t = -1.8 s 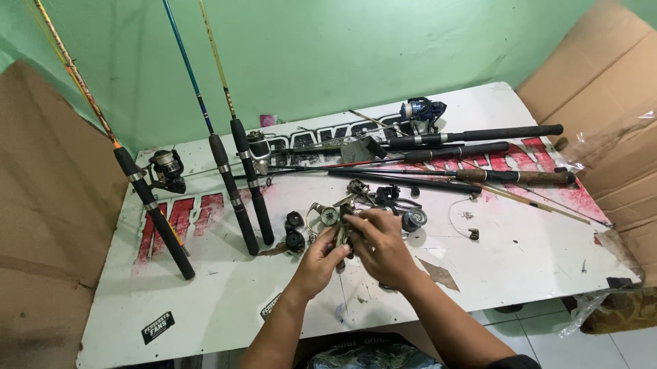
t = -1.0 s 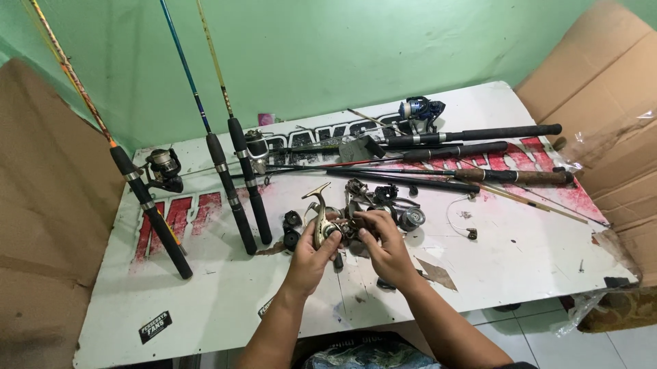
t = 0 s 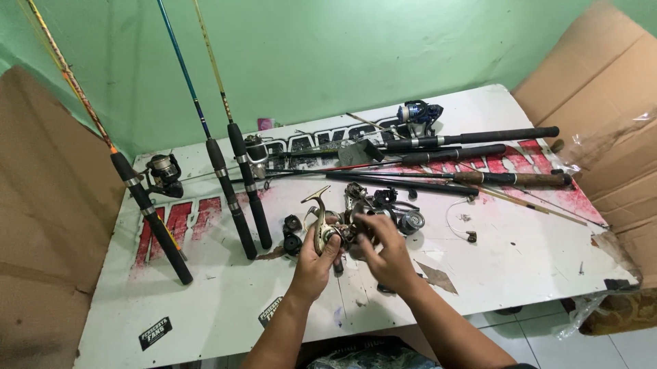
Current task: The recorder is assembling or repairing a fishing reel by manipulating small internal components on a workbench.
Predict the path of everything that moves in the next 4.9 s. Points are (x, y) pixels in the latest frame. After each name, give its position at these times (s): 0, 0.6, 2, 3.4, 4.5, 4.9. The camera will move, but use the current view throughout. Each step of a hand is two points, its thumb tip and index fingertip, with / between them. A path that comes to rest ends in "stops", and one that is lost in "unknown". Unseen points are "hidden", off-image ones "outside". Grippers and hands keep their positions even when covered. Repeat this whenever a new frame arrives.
gold spinning reel body: (325, 235) (325, 237) (304, 246) (309, 232) (301, 239) (320, 239)
gold reel rotor: hidden hidden (353, 215) (353, 215) (368, 194) (367, 208)
black and silver spool with line: hidden hidden (375, 215) (384, 201) hidden hidden
grey rag: (352, 232) (353, 232) (352, 205) stops
left hand: (334, 236)/(335, 221) (337, 242)/(333, 218) (321, 250)/(307, 230) (321, 242)/(312, 218) (315, 249)/(304, 225) (334, 251)/(324, 219)
right hand: (358, 235)/(354, 214) (360, 236)/(353, 217) (375, 245)/(374, 228) (388, 217)/(395, 195) (363, 206)/(362, 190) (384, 208)/(356, 195)

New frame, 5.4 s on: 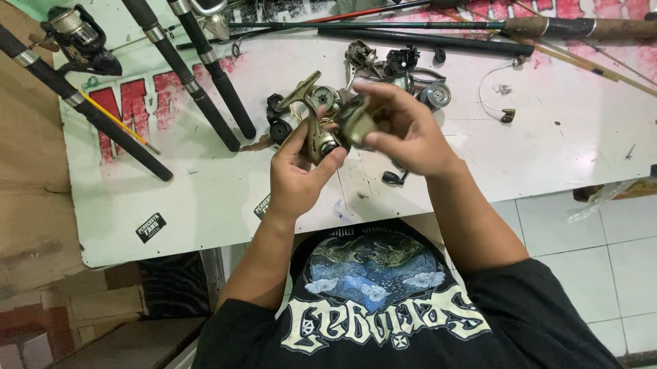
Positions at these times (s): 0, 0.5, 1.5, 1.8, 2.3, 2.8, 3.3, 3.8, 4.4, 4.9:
gold spinning reel body: (322, 140) (320, 127) (324, 119) (321, 126) (321, 135) (321, 112) (304, 110) (306, 114) (316, 122) (299, 114)
gold reel rotor: (356, 121) (351, 124) (358, 119) (355, 124) (357, 125) (353, 102) (319, 89) (324, 94) (341, 104) (314, 93)
left hand: (344, 153)/(321, 110) (328, 145)/(322, 117) (347, 140)/(328, 111) (339, 138)/(321, 111) (345, 143)/(317, 126) (325, 130)/(313, 107) (306, 116)/(296, 101) (313, 122)/(304, 107) (327, 127)/(320, 109) (306, 121)/(294, 108)
right hand: (357, 143)/(354, 85) (342, 144)/(342, 99) (341, 141)/(354, 98) (337, 144)/(353, 100) (335, 138)/(359, 100) (344, 129)/(365, 76) (376, 154)/(376, 127) (386, 111)/(391, 93) (350, 119)/(358, 76) (383, 131)/(391, 151)

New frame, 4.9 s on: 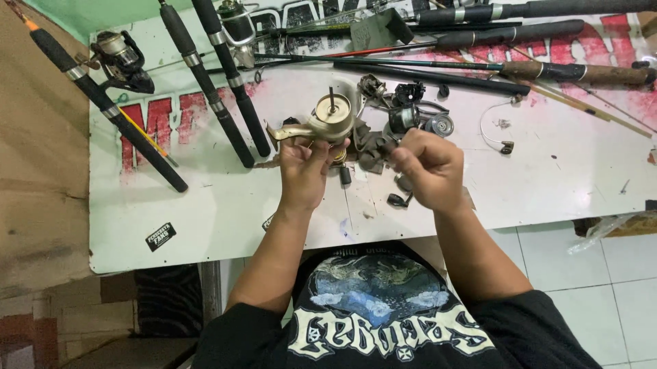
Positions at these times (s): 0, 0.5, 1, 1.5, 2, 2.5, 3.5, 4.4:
gold spinning reel body: (316, 133) (317, 134) (316, 139) (307, 141) (312, 142) (321, 150) (323, 150) (340, 152)
gold reel rotor: (333, 115) (331, 116) (332, 126) (320, 132) (326, 134) (348, 143) (349, 140) (356, 155)
black and silver spool with line: (404, 119) (404, 119) (404, 119) (404, 119) (406, 107) (395, 110) (375, 123) (374, 170)
silver-grey spool: (439, 126) (439, 126) (443, 120) (446, 121) hidden hidden hidden (459, 127)
left hand: (322, 140)/(312, 128) (319, 141)/(310, 128) (318, 148)/(313, 133) (301, 146)/(307, 130) (300, 142)/(310, 129) (338, 154)/(322, 127) (346, 153)/(328, 126) (362, 179)/(355, 149)
right hand: (394, 151)/(400, 171) (462, 103)/(458, 126) (432, 131)/(444, 107) (424, 128)/(445, 104) (404, 125)/(415, 97) (420, 101)/(395, 84) (381, 126)/(378, 93) (369, 166)/(364, 131)

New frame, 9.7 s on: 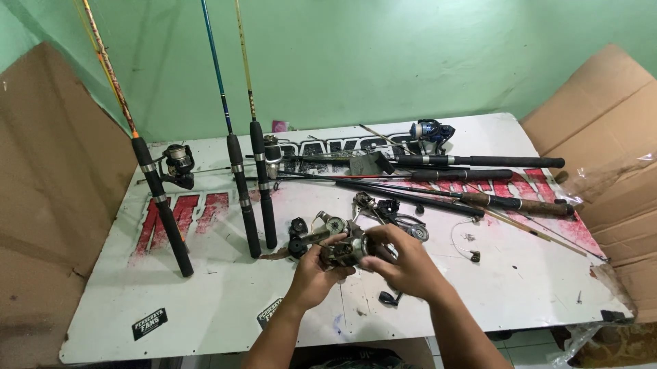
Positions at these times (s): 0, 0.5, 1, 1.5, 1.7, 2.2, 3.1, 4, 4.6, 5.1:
gold spinning reel body: (336, 253) (336, 252) (333, 251) (333, 251) (333, 251) (335, 251) (333, 250) (367, 247) (383, 238) (376, 227)
gold reel rotor: (352, 249) (352, 248) (350, 246) (349, 247) (350, 246) (350, 246) (349, 244) (381, 235) (393, 226) (388, 224)
black and silver spool with line: (364, 247) (366, 246) (362, 245) (362, 245) (362, 243) (362, 243) (358, 240) (387, 228) (398, 219) (390, 215)
left hand: (347, 270)/(345, 237) (350, 270)/(346, 236) (349, 270)/(344, 236) (353, 271)/(341, 235) (353, 269)/(341, 233) (353, 271)/(342, 235) (342, 254)/(343, 240) (349, 268)/(349, 257) (300, 263)/(300, 257) (332, 246)/(325, 226)
right hand: (362, 264)/(366, 236) (363, 261)/(360, 234) (359, 257)/(359, 229) (361, 257)/(357, 230) (360, 255)/(357, 229) (359, 256)/(357, 228) (348, 265)/(355, 223) (379, 241)/(399, 220) (391, 231)/(411, 219) (385, 239)/(406, 210)

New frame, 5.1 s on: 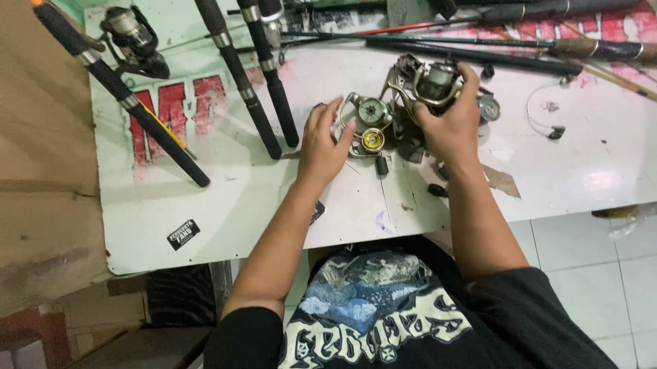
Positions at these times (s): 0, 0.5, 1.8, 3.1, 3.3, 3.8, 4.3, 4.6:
gold spinning reel body: (415, 97) (386, 102) stops
gold reel rotor: (433, 90) (409, 96) stops
black and silver spool with line: (439, 77) (421, 83) stops
silver rotor with bail wire: (371, 111) (385, 96) outside outside hidden outside (227, 320) (239, 297)
grey rag: (409, 138) hidden (390, 210) (317, 190) (303, 198) (341, 219) (352, 207) (361, 205)
left hand: (351, 124)/(340, 98) (354, 96)/(348, 87) (363, 162)/(355, 138) (312, 173)/(291, 112) (296, 166)/(274, 104) (328, 174)/(306, 104) (331, 169)/(315, 101) (333, 164)/(311, 100)
right hand: (422, 109)/(460, 63) (401, 109)/(423, 76) (392, 165)/(383, 156) (332, 173)/(327, 153) (326, 175)/(319, 161) (345, 173)/(337, 175) (347, 173)/(338, 165) (353, 167)/(343, 167)

